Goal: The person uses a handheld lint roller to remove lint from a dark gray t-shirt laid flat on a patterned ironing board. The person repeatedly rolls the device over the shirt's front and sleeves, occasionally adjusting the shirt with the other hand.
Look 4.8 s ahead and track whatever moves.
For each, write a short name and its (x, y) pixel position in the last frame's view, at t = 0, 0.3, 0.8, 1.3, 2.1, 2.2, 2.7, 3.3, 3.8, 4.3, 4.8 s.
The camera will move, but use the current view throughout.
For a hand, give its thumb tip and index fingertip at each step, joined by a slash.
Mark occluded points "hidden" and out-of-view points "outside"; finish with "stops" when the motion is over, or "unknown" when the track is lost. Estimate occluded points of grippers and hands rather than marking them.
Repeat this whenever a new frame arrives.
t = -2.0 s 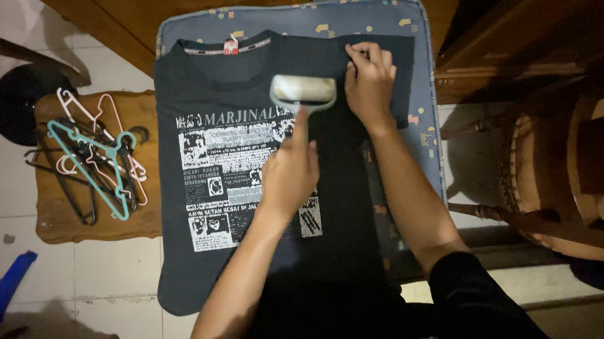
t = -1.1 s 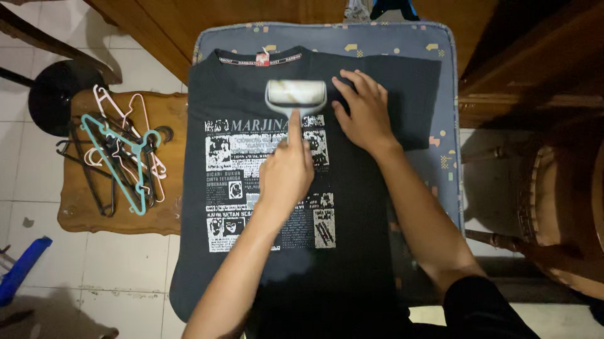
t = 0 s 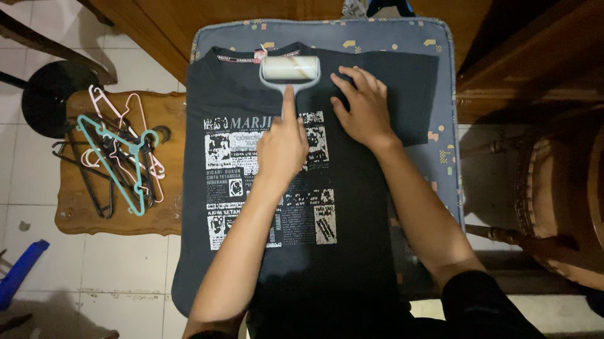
lint roller with gray handle: (290, 70) (291, 88) (288, 109) (289, 46) (332, 50) (332, 55) (335, 92) (338, 70) (292, 92) (231, 68) (203, 91)
left hand: (301, 120)/(283, 85) (302, 142)/(283, 106) (302, 159)/(285, 122) (305, 97)/(286, 58) (336, 99)/(326, 58) (339, 106)/(327, 64) (340, 142)/(326, 105) (343, 126)/(328, 88) (297, 151)/(283, 112) (247, 116)/(227, 85) (232, 141)/(207, 110)
right hand: (333, 101)/(333, 75) (333, 101)/(333, 76) (333, 102)/(332, 77) (335, 99)/(334, 75) (366, 82)/(364, 67) (367, 81)/(365, 67) (375, 78)/(367, 65) (373, 79)/(367, 66) (365, 81)/(366, 60) (282, 106)/(279, 77) (271, 90)/(273, 62)

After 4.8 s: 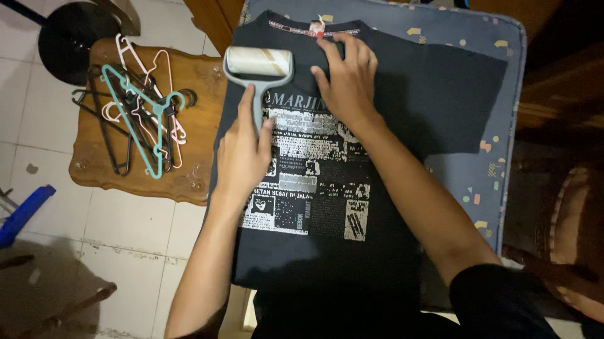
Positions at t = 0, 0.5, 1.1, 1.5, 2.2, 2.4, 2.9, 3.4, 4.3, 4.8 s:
lint roller with gray handle: (259, 64) (272, 44) (282, 61) (299, 42) (370, 82) (392, 89) stops
dark gray printed t-shirt: (316, 169) (316, 169) (316, 169) (323, 158) (358, 182) (373, 192) (384, 188) (376, 185) (385, 182) (390, 180)
left hand: (269, 121)/(249, 84) (281, 99)/(262, 61) (289, 125)/(271, 86) (306, 109)/(287, 66) (363, 140)/(342, 94) (360, 172)/(342, 124) (376, 196)/(365, 149) (411, 211)/(419, 174) (416, 231)/(418, 185) (407, 229)/(405, 182)
right hand: (314, 71)/(321, 41) (320, 70)/(324, 45) (325, 71)/(334, 40) (340, 66)/(364, 25) (400, 99)/(422, 68) (424, 144)/(450, 119) (439, 167)/(457, 132) (472, 213)/(490, 212) (513, 213)/(526, 226) (498, 228)/(535, 227)

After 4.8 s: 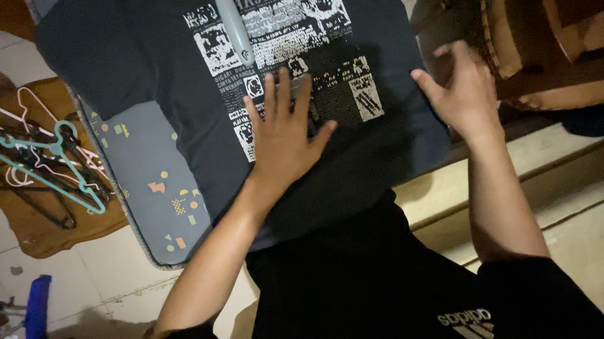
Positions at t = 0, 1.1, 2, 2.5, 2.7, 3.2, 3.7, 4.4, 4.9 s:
lint roller with gray handle: (229, 14) outside outside outside outside outside outside outside outside
dark gray printed t-shirt: (297, 85) (296, 67) stops
right hand: (414, 73)/(443, 49) outside outside outside outside outside outside outside outside

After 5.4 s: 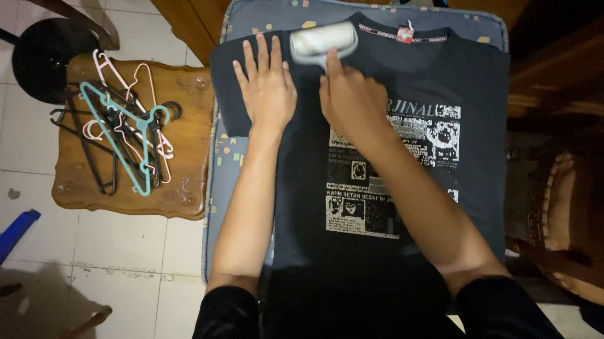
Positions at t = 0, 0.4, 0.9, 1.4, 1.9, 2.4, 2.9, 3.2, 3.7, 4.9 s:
lint roller with gray handle: (323, 40) (322, 53) (317, 49) (316, 34) (315, 33) (314, 36) (321, 65) (314, 34) (318, 59) (316, 34)
right hand: (323, 80)/(332, 51) (322, 93)/(332, 62) (313, 94)/(327, 60) (311, 82)/(324, 49) (313, 78)/(324, 46) (315, 81)/(324, 47) (326, 96)/(332, 80) (315, 73)/(323, 45) (319, 107)/(328, 72) (311, 84)/(323, 49)

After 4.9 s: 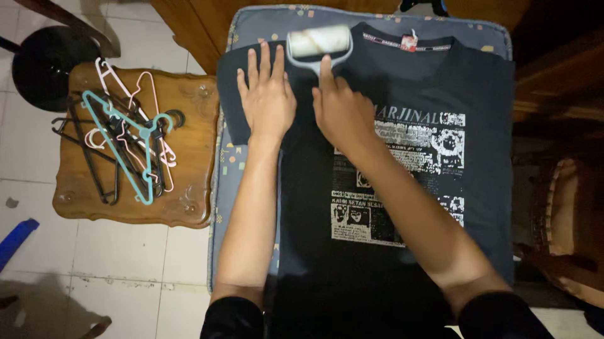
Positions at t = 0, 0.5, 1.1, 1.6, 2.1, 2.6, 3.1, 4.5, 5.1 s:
lint roller with gray handle: (319, 42) (368, 67) (369, 41) (369, 61) (378, 32) (380, 69) (377, 49) (369, 34) (377, 53)
left hand: (283, 77)/(278, 46) (317, 65)/(312, 36) (331, 67)/(325, 32) (328, 66)/(324, 31) (328, 67)/(323, 33) (327, 68)/(322, 34) (325, 67)/(321, 35) (366, 82)/(359, 68) (377, 126)/(368, 74)
right hand: (314, 91)/(326, 57) (366, 100)/(375, 74) (363, 79)/(376, 49) (368, 103)/(379, 71) (372, 68)/(383, 44) (379, 97)/(390, 74) (372, 89)/(386, 60) (380, 71)/(395, 42) (422, 55)/(425, 37)

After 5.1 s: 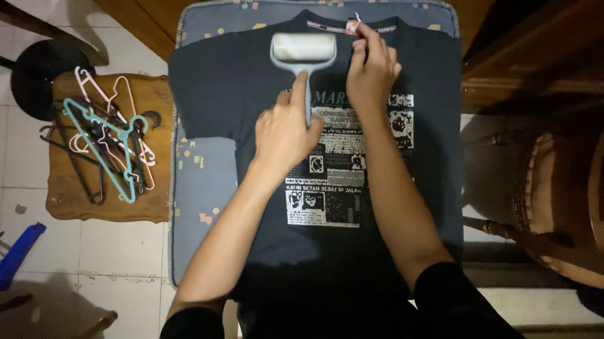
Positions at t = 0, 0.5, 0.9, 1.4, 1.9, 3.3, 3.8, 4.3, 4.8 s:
lint roller with gray handle: (303, 49) (309, 16) (304, 73) (304, 52) (304, 39) (305, 41) (309, 36) (271, 84) (264, 55)
left hand: (315, 121)/(298, 70) (318, 88)/(304, 36) (312, 134)/(297, 87) (315, 115)/(300, 68) (320, 100)/(303, 55) (325, 102)/(303, 57) (323, 94)/(307, 50) (292, 140)/(267, 97) (279, 111)/(261, 71)
right hand: (360, 46)/(360, 28) (352, 55)/(360, 32) (351, 54)/(358, 33) (349, 55)/(356, 33) (347, 54)/(353, 34) (347, 56)/(354, 36) (348, 56)/(355, 35) (324, 64)/(329, 41) (317, 69)/(321, 46)

